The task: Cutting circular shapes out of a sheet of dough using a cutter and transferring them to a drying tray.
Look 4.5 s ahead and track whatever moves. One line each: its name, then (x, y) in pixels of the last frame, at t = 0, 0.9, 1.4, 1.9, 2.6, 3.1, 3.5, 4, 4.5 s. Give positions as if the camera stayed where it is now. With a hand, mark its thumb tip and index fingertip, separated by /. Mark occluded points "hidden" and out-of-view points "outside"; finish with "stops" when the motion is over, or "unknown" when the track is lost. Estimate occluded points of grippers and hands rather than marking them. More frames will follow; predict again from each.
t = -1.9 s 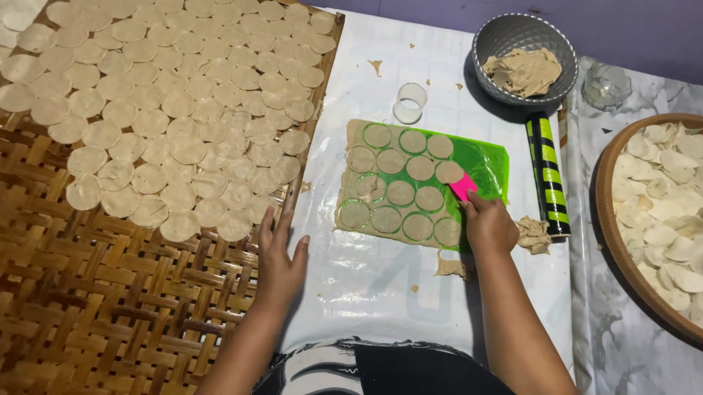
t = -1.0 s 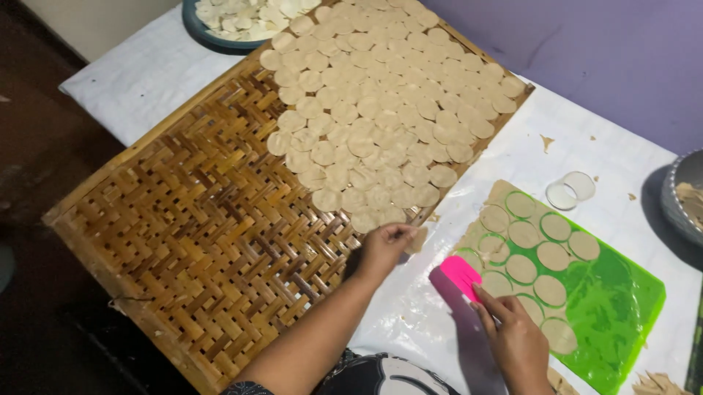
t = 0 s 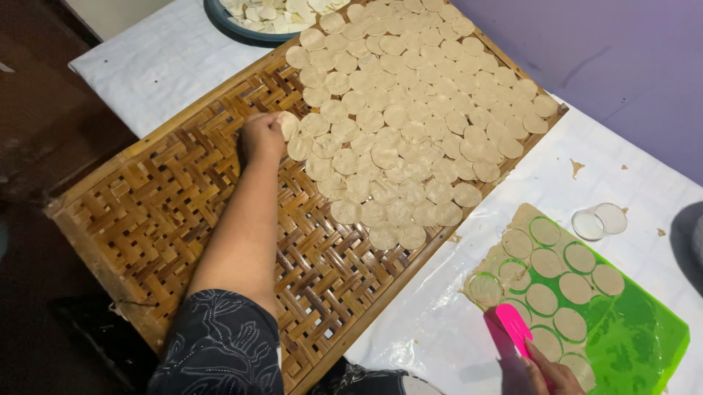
pink spatula: (514, 328) (627, 300) (621, 276) (492, 297) (497, 307) (497, 310) (502, 298) (590, 310) (596, 306)
round dough disc: (607, 280) (607, 280) (609, 255) (462, 284) (288, 128) (264, 105) (257, 103) stops
left hand: (277, 120)/(277, 117) (429, 254)/(431, 223) (441, 256)/(442, 233) (452, 266)/(454, 266) (277, 120)/(278, 114) (254, 93)/(255, 89) (279, 108)/(256, 85) (449, 269)/(455, 234) (447, 287)/(457, 259)
right hand: (530, 365)/(530, 343) (625, 322)/(633, 317) (617, 300)/(627, 288) (507, 329)/(503, 308) (518, 344)/(514, 319) (517, 344)/(517, 324) (517, 334)/(519, 313) (587, 334)/(595, 329) (594, 325)/(602, 320)

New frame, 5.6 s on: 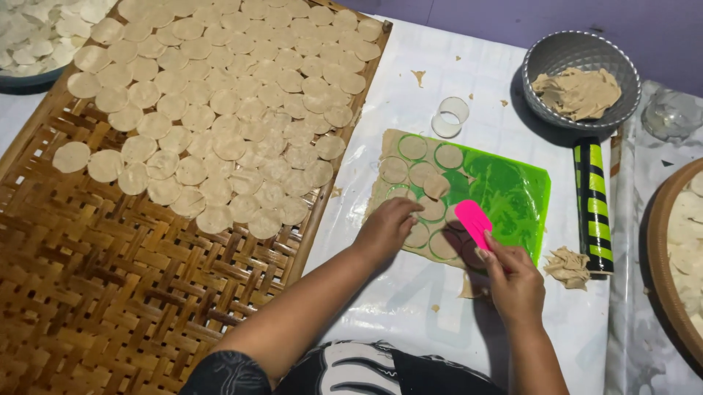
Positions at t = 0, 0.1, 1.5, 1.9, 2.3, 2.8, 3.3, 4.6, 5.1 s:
pink spatula: (473, 222) (482, 231) hidden hidden hidden (461, 230) (487, 191) (563, 273) (461, 288)
round dough disc: (436, 187) (436, 187) (21, 160) (35, 156) (32, 148) (23, 147) stops
strip of scrap dough: (471, 287) (471, 287) (471, 287) (471, 287) (471, 287) (471, 287) (471, 287) (471, 287) (493, 290)
left hand: (413, 220)/(419, 207) (429, 217)/(436, 201) (40, 155)/(39, 150) (25, 147)/(25, 142) (22, 143)/(26, 141) (159, 147)/(127, 124) (383, 255)/(382, 228) stops

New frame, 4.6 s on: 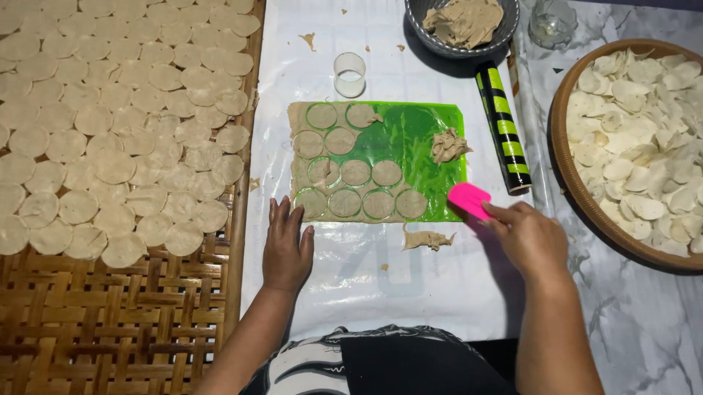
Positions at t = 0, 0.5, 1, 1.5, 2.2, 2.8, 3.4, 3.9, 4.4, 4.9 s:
pink spatula: (469, 200) (389, 241) (455, 147) (453, 215) (429, 219) (427, 209) (357, 230) (372, 219) hidden hidden
round dough disc: (411, 203) (411, 203) (411, 203) (411, 203) (411, 203) (409, 196) (329, 223) (129, 215) outside outside
strip of scrap dough: (427, 238) (382, 230) hidden hidden hidden hidden hidden hidden hidden hidden
left hand: (310, 229)/(301, 207) (308, 227)/(299, 206) (308, 228)/(299, 207) (307, 227)/(298, 206) (305, 228)/(297, 207) (302, 223)/(296, 204) (317, 212)/(327, 209) (140, 205)/(139, 198) outside outside
right hand: (487, 220)/(486, 206) (416, 258)/(410, 240) (472, 161)/(465, 175) (476, 235)/(471, 215) (449, 246)/(439, 227) (446, 236)/(439, 216) (395, 248)/(372, 230) (409, 235)/(391, 219) unknown

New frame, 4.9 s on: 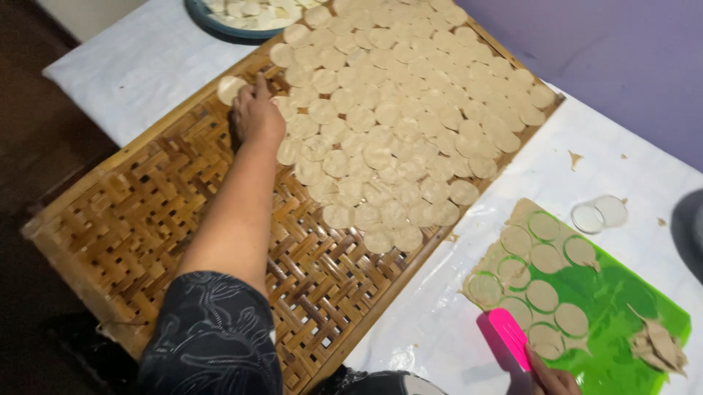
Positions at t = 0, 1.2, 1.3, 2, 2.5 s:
pink spatula: hidden (593, 359) (616, 365) (608, 320) (635, 298)
left hand: (275, 99)/(260, 83) (467, 317)/(475, 293) stops

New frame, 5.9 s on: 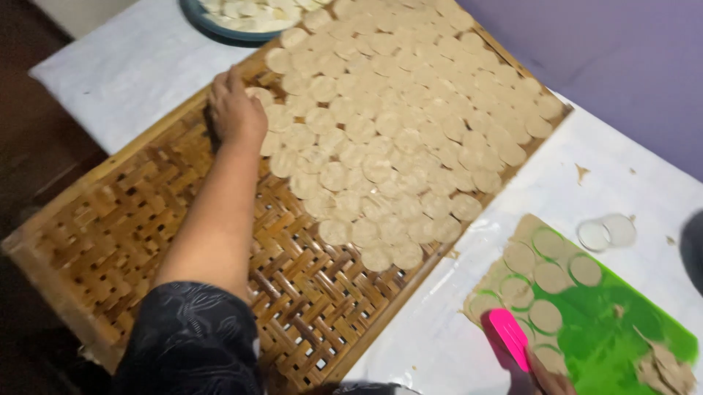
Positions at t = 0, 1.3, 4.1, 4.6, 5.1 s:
pink spatula: (509, 335) (566, 343) hidden (594, 320) (602, 314)
left hand: (255, 97)/(235, 70) (455, 320)/(464, 297) (233, 71)/(195, 44) (432, 259)/(432, 221) (462, 335)/(472, 302)
right hand: (539, 379)/(533, 355) (595, 388)/(584, 360) unknown

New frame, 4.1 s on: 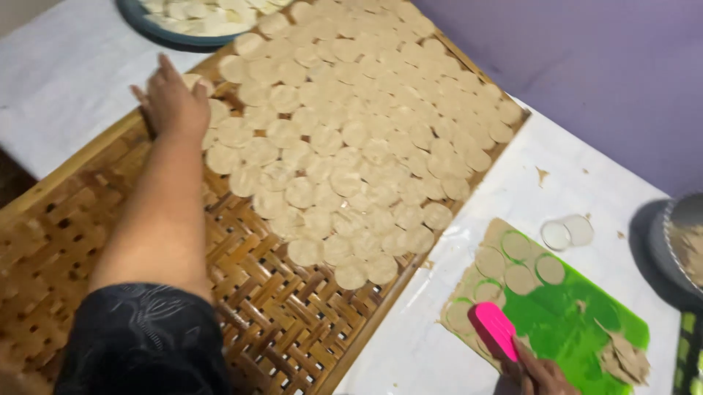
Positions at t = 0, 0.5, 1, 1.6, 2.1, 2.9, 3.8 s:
pink spatula: hidden (558, 323) (565, 317) (564, 298) (479, 321) (492, 321) (545, 335)
round dough disc: (549, 269) (549, 269) (549, 269) (544, 277) (448, 300) (241, 129) hidden
left hand: (206, 86)/(165, 58) (409, 273)/(408, 236) (440, 346)/(448, 314) (441, 329)/(443, 301) (441, 296)/(439, 292) (228, 123)/(231, 117) (279, 135)/(275, 96)

